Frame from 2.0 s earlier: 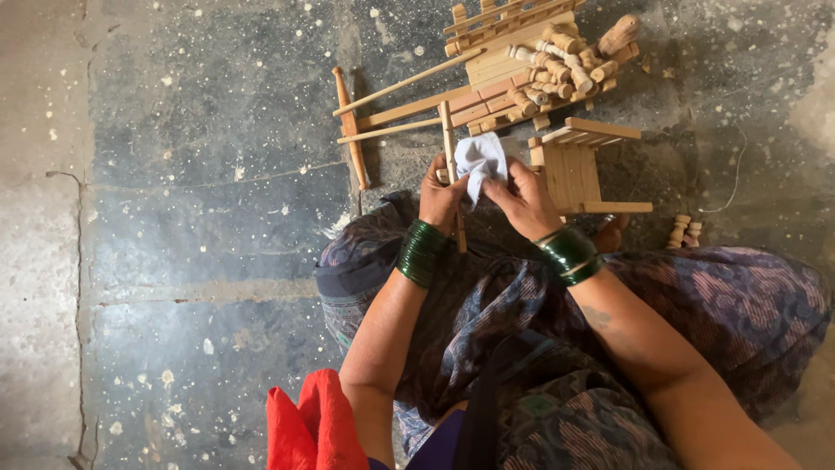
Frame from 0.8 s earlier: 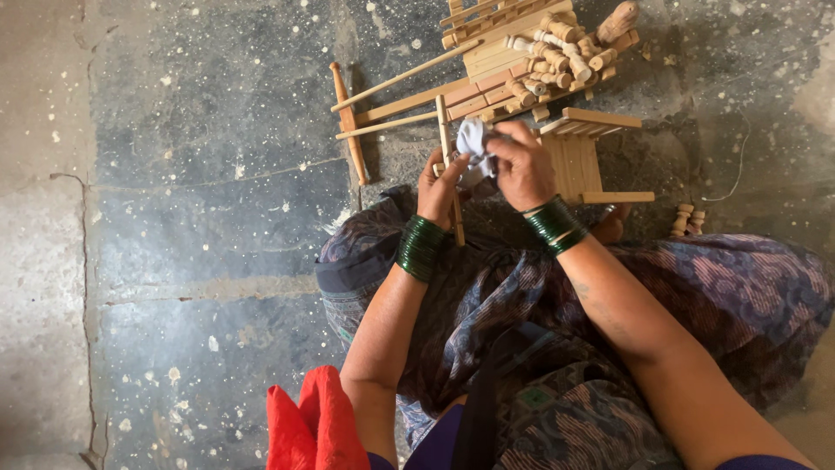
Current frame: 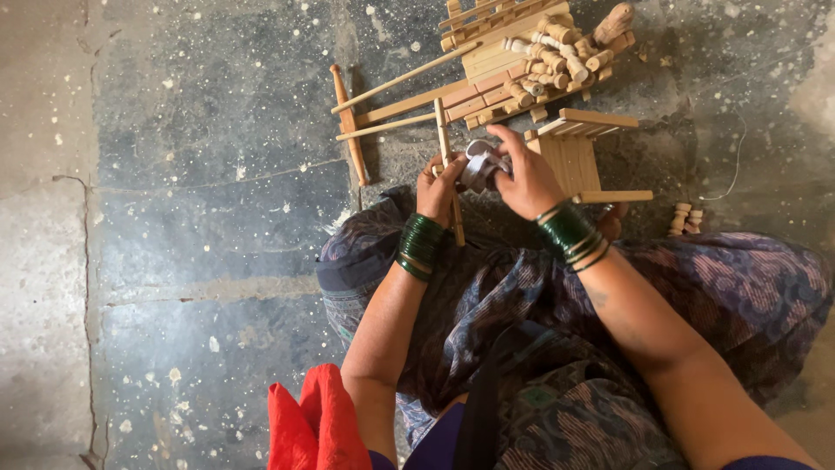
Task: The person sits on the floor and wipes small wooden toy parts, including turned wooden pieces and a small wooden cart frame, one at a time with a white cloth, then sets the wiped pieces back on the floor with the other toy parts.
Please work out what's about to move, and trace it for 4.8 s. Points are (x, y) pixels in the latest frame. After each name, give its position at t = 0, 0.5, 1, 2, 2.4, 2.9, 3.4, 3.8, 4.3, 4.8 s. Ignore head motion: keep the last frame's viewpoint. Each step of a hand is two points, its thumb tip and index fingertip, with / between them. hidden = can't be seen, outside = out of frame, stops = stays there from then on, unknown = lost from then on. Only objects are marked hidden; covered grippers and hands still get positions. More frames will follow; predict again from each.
white cloth: (480, 164) (564, 164) (542, 170) (637, 130) (586, 117) (573, 127) (658, 81) (499, 164) (520, 166) (549, 153)
small wooden toy cart frame: (552, 163) (541, 171) (536, 172) (543, 169) (541, 171) (543, 170) (544, 168) (553, 162) (559, 157) (544, 172)
left hand: (460, 159)/(463, 155) (457, 157)/(460, 149) (454, 157)/(457, 151) (455, 154)/(441, 140) (453, 156)/(433, 133) (454, 153)/(434, 131) (440, 149)/(439, 131) (439, 151)/(438, 132) (456, 152)/(440, 130) (451, 155)/(435, 133)
right hand: (504, 172)/(492, 134) (582, 160)/(564, 147) (560, 163)/(542, 157) (650, 131)/(646, 122) (595, 122)/(590, 108) (588, 131)/(580, 118) (655, 102)/(651, 86) (510, 176)/(498, 159) (529, 181)/(513, 159) (555, 162)/(545, 160)

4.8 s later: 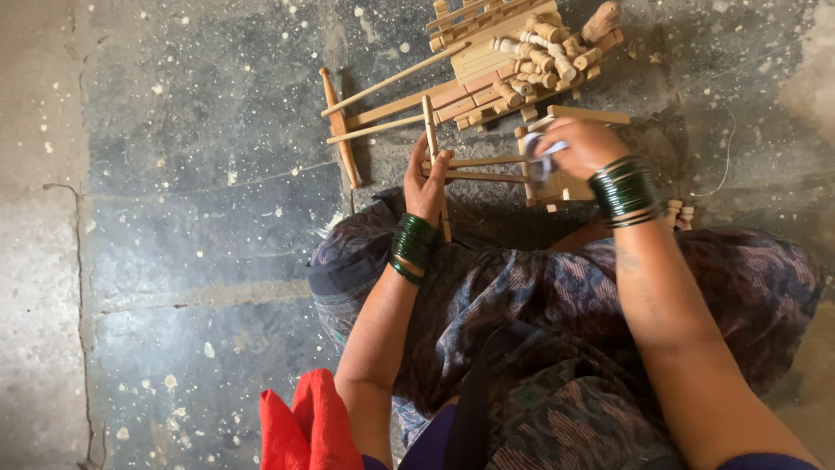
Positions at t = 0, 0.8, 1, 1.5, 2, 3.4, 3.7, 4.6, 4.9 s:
white cloth: (541, 151) (578, 174) (567, 168) (595, 160) (586, 101) (659, 116) (582, 140) (658, 126) (642, 140)
small wooden toy cart frame: (536, 171) (532, 168) (532, 168) (533, 167) (535, 167) (552, 143) (550, 147) (563, 146) (567, 145)
left hand: (443, 156)/(427, 133) (438, 156)/(423, 134) (438, 156)/(422, 135) (444, 157)/(427, 135) (444, 155)/(433, 133) (453, 162)/(458, 150) (450, 168)/(452, 167) (450, 173)/(458, 166) (450, 178)/(459, 172)
right hand: (547, 160)/(538, 159) (578, 174)/(568, 171) (571, 171)/(567, 170) (609, 158)/(594, 148) (603, 109)/(593, 97) (659, 130)/(675, 112) (594, 153)/(590, 137) (664, 139)/(666, 121) (658, 146)/(655, 131)

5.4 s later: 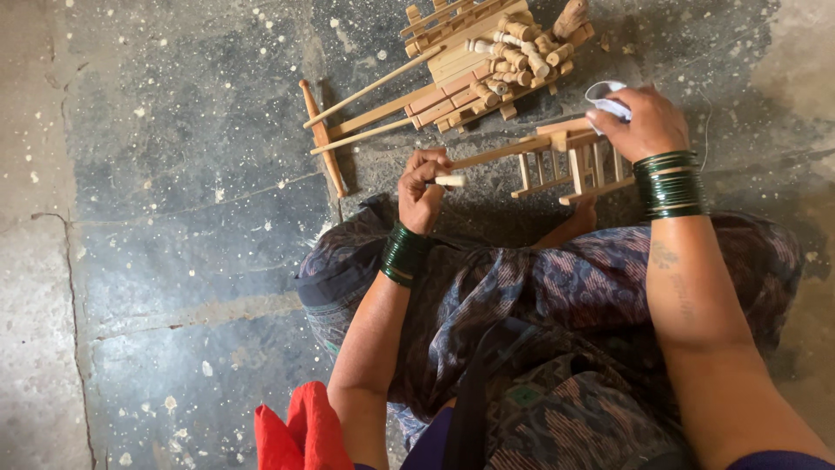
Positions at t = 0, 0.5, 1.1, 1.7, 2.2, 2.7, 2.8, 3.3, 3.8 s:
white cloth: (605, 102) (610, 119) (566, 158) (538, 143) (542, 202) (524, 173) (521, 147) (538, 226) (570, 188)
small wooden toy cart frame: (551, 148) (551, 158) (508, 166) (509, 169) (510, 174) (505, 170) (505, 171) (508, 172) (505, 165)
left hand: (435, 188)/(449, 184) (433, 172)/(425, 129) (383, 191)/(362, 125) (391, 192)/(361, 119) (395, 188)/(368, 121) (392, 184)/(366, 119) (393, 184)/(368, 120) (395, 185)/(368, 122) (382, 183)/(354, 124)
right hand: (594, 118)/(606, 108) (594, 137)/(602, 116) (550, 168)/(560, 151) (536, 164)/(529, 146) (551, 217)/(540, 207) (531, 171)/(517, 160) (533, 146)/(517, 135) (539, 219)/(533, 210) (573, 182)/(570, 165)

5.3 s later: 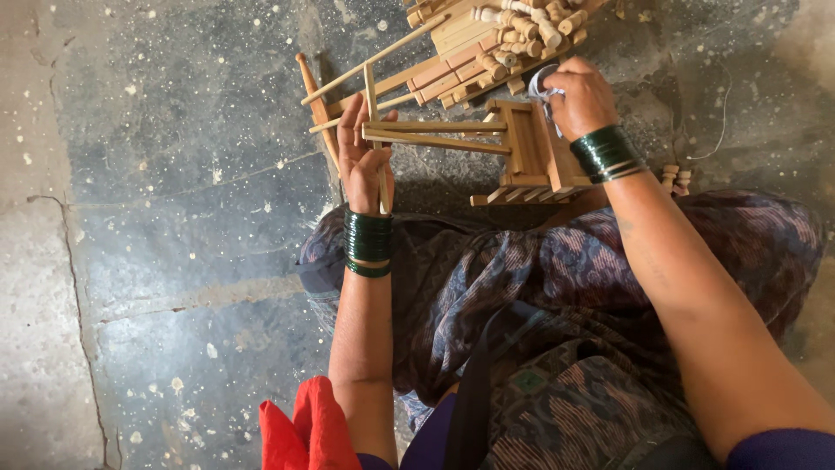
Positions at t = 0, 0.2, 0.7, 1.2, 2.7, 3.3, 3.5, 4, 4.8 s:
white cloth: (544, 86) (558, 116) (462, 120) (523, 128) (409, 149) (404, 112) (405, 67) (410, 102) (558, 131)
small wooden toy cart frame: (511, 142) (515, 148) (541, 145) (508, 157) (524, 151) (532, 143) (539, 136) (532, 138) (572, 161)
left hand: (386, 159)/(355, 96) (395, 162)/(361, 97) (408, 162)/(381, 89) (415, 159)/(393, 88) (362, 129)/(399, 85) (372, 129)/(397, 94) (416, 153)/(395, 87) (422, 162)/(400, 91) (427, 141)/(435, 100)
right hand: (555, 95)/(549, 91) (562, 124)/(553, 121) (467, 128)/(460, 117) (531, 143)/(521, 131) (429, 169)/(418, 164) (434, 123)/(422, 121) (428, 69)/(409, 74) (445, 101)/(427, 104) (571, 152)/(573, 135)

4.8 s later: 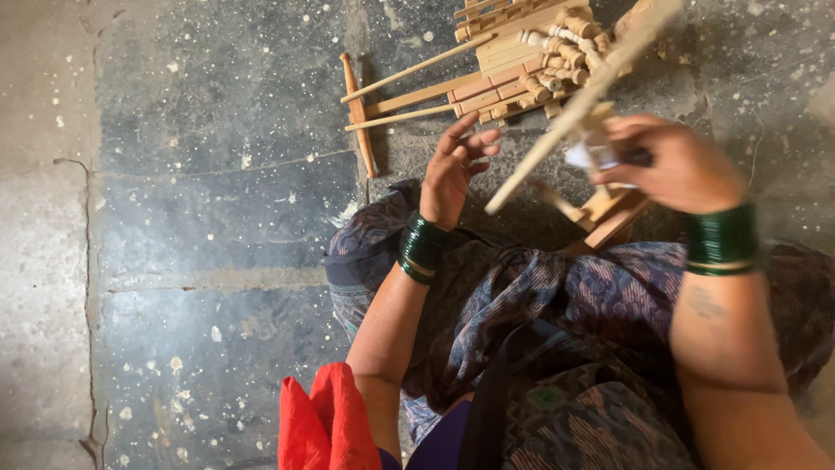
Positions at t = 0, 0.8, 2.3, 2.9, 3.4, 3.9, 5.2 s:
white cloth: (591, 158) (810, 116) (512, 146) (491, 152) (604, 102) (544, 133) (508, 171)
small wooden toy cart frame: (601, 189) (689, 139) (568, 156) (556, 159) (547, 161) (547, 168) (555, 148)
left hand: (462, 152)/(473, 114) (476, 153)/(491, 130) (478, 160)/(467, 116) (467, 176)/(451, 120) stops
right hand: (602, 180)/(606, 164) (784, 118)/(800, 100) (509, 163)/(512, 153) (503, 177)/(499, 157) (610, 113)/(602, 99) (559, 142)/(540, 135) (516, 169)/(505, 162)

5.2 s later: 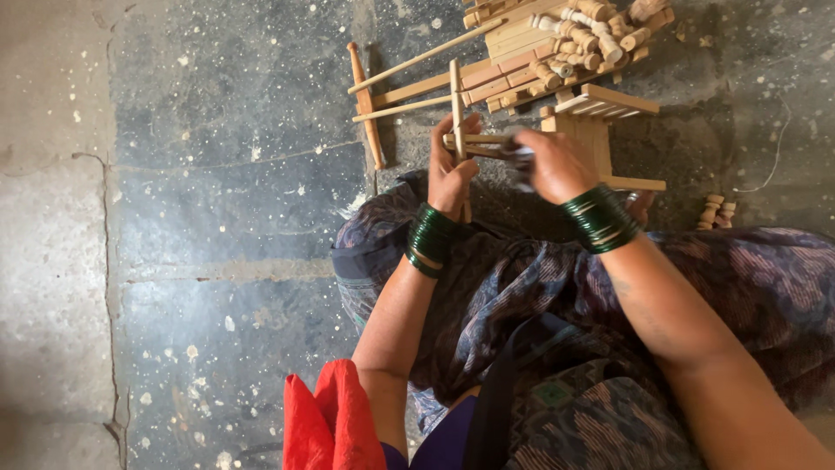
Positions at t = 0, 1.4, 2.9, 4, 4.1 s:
white cloth: (518, 161) (598, 129) (582, 132) (636, 177) (640, 163)
small wooden toy cart frame: (566, 137) (556, 149) stops
left hand: (470, 168)/(457, 113) (467, 164)/(451, 108) (460, 166)/(444, 112) stops
right hand: (526, 159)/(515, 152) (604, 137)/(597, 129) (584, 131)/(568, 122) (638, 176)/(627, 164) (640, 159)/(630, 150)

